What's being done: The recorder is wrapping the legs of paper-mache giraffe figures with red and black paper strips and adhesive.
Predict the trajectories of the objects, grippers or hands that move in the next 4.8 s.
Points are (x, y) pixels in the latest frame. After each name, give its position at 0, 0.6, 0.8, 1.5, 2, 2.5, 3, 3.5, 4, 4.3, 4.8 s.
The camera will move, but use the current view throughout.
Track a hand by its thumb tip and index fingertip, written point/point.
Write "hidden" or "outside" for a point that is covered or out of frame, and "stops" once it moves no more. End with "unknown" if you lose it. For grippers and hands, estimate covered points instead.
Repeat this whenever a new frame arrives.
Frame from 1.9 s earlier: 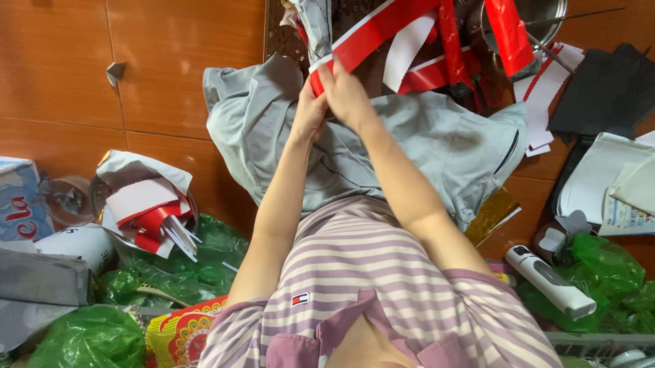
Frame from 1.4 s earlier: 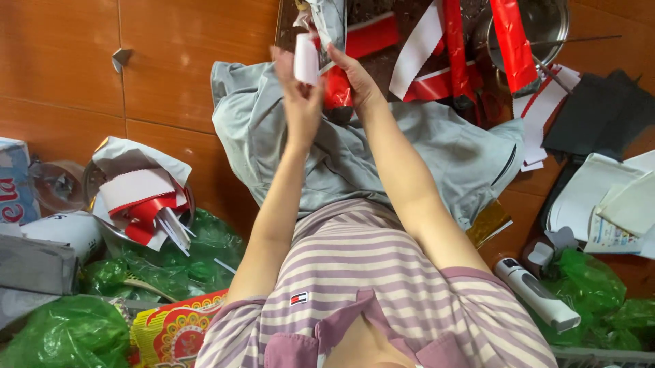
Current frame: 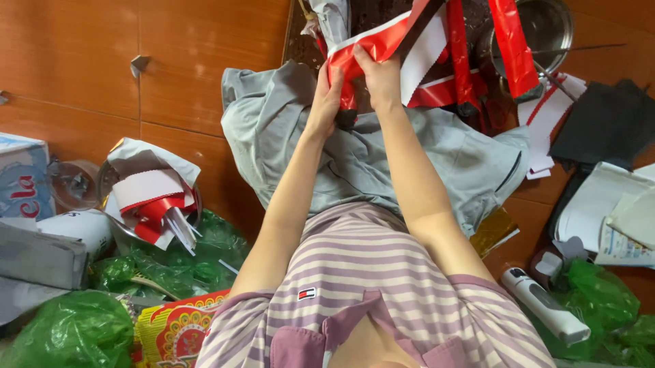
paper-mache giraffe figure with red legs: (334, 20) (333, 24) (334, 23) (335, 25) (337, 25) outside outside outside outside outside outside
red paper strip with white backing: (377, 43) (384, 45) (384, 43) (333, 65) (290, 40) (384, 14) (360, 33) (296, 26) outside outside outside
left hand: (338, 70)/(337, 56) (354, 80)/(345, 63) (357, 78)/(344, 60) (366, 99)/(327, 55) (291, 39)/(234, 17) (360, 34)/outside (344, 49)/(343, 41) (335, 35)/(341, 36) outside outside outside
right hand: (357, 48)/(359, 46) (420, 39)/(415, 36) (448, 59)/(436, 79) (328, 33)/(322, 46) (334, 30)/(320, 42) (362, 34)/(353, 39) (377, 38)/(375, 50) (315, 6)/(308, 6) (301, 9)/outside (306, 34)/(294, 7) (395, 67)/(394, 51)

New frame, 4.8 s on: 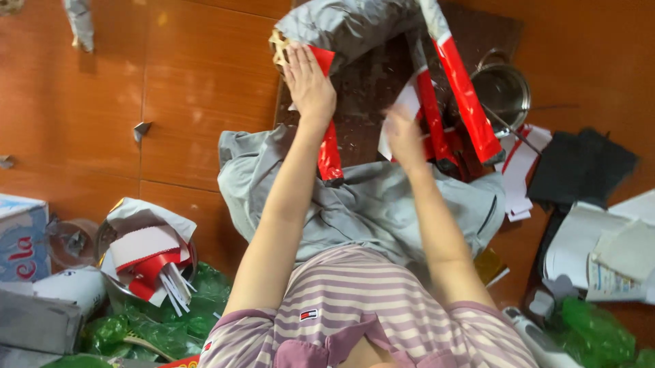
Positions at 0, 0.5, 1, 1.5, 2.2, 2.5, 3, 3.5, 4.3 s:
paper-mache giraffe figure with red legs: (358, 29) (375, 35) (368, 35) (368, 35) (368, 35) (368, 35) (359, 31) (363, 33) (352, 74)
red paper strip with white backing: (321, 61) (320, 62) (312, 106) (304, 78) (305, 70) (318, 79) (325, 71) (328, 97) (321, 49)
thin glue brush: (514, 131) (527, 126) (479, 165) (357, 111) (387, 105) (544, 116) (511, 142) stops
left hand: (323, 71)/(303, 43) (324, 69)/(305, 44) (302, 61)/(298, 50) (294, 73)/(292, 53) (303, 79)/(298, 51) (308, 80)/(314, 70) (326, 74)/(326, 59) (336, 67)/(331, 70) (312, 157)/(316, 139)
right hand: (387, 121)/(385, 109) (500, 123)/(516, 121) (474, 165)/(472, 158) (360, 124)/(356, 109) (416, 151)/(413, 139) (547, 147)/(549, 137) (364, 157)/(368, 132) (330, 161)/(342, 132) (331, 144)/(331, 116)

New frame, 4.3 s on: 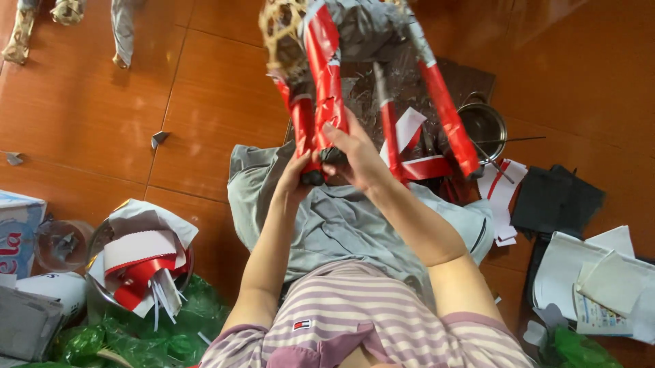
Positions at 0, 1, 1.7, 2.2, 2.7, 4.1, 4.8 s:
paper-mache giraffe figure with red legs: (353, 51) (186, 22) (194, 11) (204, 17) (218, 31) (181, 73) (181, 73)
red paper strip with white backing: (323, 46) (187, 59) (191, 33) (185, 30) (188, 33) hidden (155, 57)
folded white and red paper strip: (405, 135) (405, 135) (405, 135) (405, 135) (405, 135) (390, 114) (351, 158)
left hand: (307, 150)/(311, 136) (234, 154)/(198, 117) (190, 37)/(163, 25) (185, 35)/(172, 34) (185, 39)/(168, 30) (248, 186)/(270, 186) (349, 163)/(352, 158)
right hand: (329, 123)/(329, 103) (284, 149)/(275, 114) (274, 131)/(267, 103) (274, 131)/(268, 101) (275, 133)/(271, 101) (374, 141)/(378, 133) (360, 172)/(353, 165)

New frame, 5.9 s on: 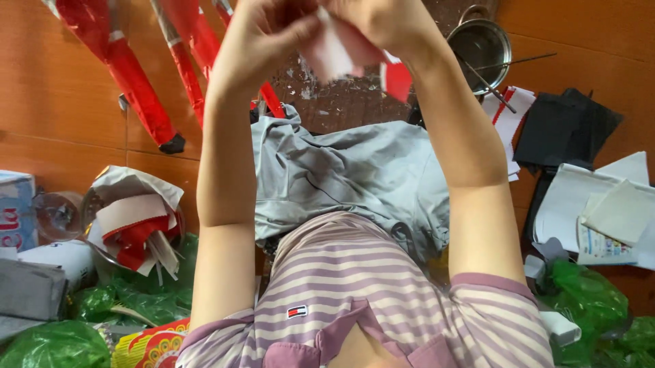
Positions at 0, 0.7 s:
folded white and red paper strip: (348, 49) (340, 104)
left hand: (312, 21)/(316, 12) (327, 97)/(326, 91)

